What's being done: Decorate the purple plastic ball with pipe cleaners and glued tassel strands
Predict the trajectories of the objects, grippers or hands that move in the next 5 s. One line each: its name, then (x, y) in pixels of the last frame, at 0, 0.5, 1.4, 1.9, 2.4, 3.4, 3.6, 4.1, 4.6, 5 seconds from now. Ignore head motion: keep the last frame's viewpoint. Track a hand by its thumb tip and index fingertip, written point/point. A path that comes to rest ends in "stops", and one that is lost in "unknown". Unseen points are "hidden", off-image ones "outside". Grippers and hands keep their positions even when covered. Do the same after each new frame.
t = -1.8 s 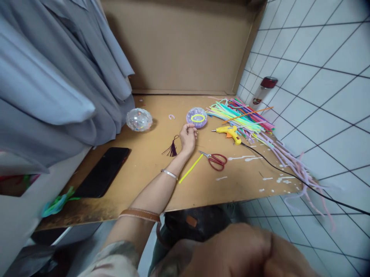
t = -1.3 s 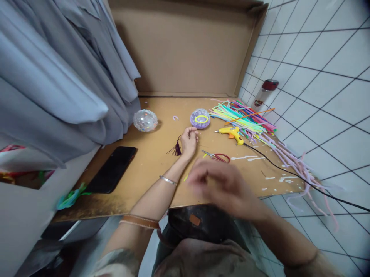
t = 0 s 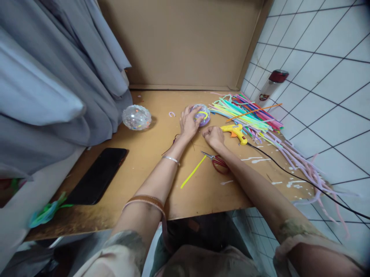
thin dark tassel strand: hidden hidden (208, 142) (205, 132) (207, 134) stops
left hand: (203, 117)/(201, 108) (203, 117)/(201, 109) (197, 116)/(200, 120) (198, 132)/(209, 138) (208, 142)/(208, 142) (200, 130)/(196, 134) (203, 131)/(199, 136) (208, 135)/(205, 140) (206, 132)/(202, 137) (208, 135)/(204, 139)
right hand: (205, 134)/(203, 135) (209, 162)/(209, 167) (208, 143)/(211, 145) (207, 132)/(209, 132) (212, 130)/(213, 131) (211, 133)/(212, 135) (209, 132)/(209, 134) (206, 135)/(206, 137) (208, 132)/(209, 135) (206, 134)/(207, 137)

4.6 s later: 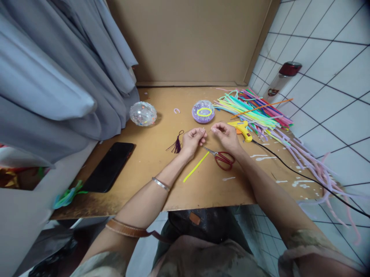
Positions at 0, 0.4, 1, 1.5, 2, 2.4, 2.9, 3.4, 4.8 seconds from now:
yellow hot glue gun: (242, 129) (242, 129) (242, 129) (237, 126) (241, 113) (226, 117) (224, 117) (225, 117) (227, 116)
thin dark tassel strand: (207, 132) (209, 132) (208, 133) (206, 133) (204, 132) (202, 127) stops
right hand: (211, 128)/(212, 132) (209, 130)/(210, 133) (212, 126)/(214, 132) (233, 132)/(244, 129) (235, 122)/(243, 117) (225, 126)/(229, 121) stops

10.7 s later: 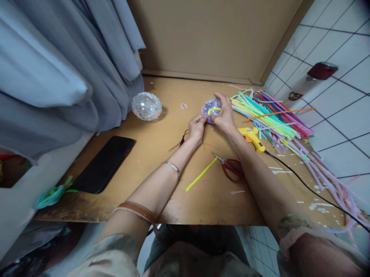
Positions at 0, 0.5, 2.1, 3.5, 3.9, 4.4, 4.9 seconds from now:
left hand: (207, 116)/(207, 119) (207, 117)/(206, 119) (208, 115)/(206, 117) (197, 116)/(199, 114) (191, 120)/(194, 118) (195, 124)/(198, 123) (215, 129)/(213, 129)
right hand: (205, 110)/(211, 95) (206, 111)/(211, 95) (207, 109)/(213, 98) (234, 112)/(233, 102) (215, 139)/(213, 139) (215, 145)/(211, 144) (214, 130)/(218, 135)

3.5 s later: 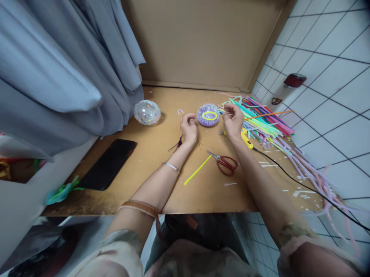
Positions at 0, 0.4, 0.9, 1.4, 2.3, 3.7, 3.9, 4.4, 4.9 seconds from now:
thin dark tassel strand: (205, 145) hidden hidden hidden hidden (200, 141) (206, 137) (209, 130) (207, 129)
left hand: (192, 120)/(193, 118) (187, 123)/(189, 121) (190, 126)/(193, 125) (208, 129)/(206, 130) (190, 116)/(186, 124) (194, 120)/(193, 126) (193, 120)/(192, 125) (203, 122)/(200, 128) (203, 124)/(202, 127)
right hand: (224, 115)/(222, 107) (209, 139)/(207, 139) (209, 145)/(206, 144) (207, 130)/(211, 135) (199, 146)/(201, 145) (203, 145)/(201, 143) (208, 138)/(205, 138) (212, 132)/(211, 134) (209, 134)/(209, 136)

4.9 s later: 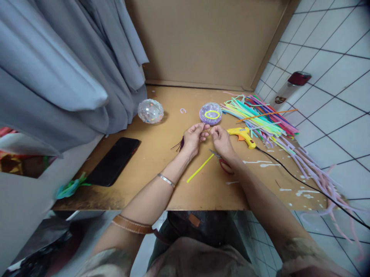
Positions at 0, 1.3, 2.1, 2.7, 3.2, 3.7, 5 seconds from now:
thin dark tassel strand: (210, 128) (211, 128) (213, 132) (213, 129) (214, 132) (216, 132) (210, 128)
left hand: (205, 123)/(204, 126) (211, 126)/(209, 130) (216, 134)/(212, 137) (215, 129)/(210, 134) (216, 130)/(212, 134) (221, 133)/(215, 136) (214, 126)/(208, 130)
right hand: (212, 133)/(212, 134) (212, 128)/(212, 129) (209, 131)/(214, 133) (224, 118)/(226, 125) (215, 127)/(218, 132) (214, 126)/(218, 131) (208, 130)/(212, 134)

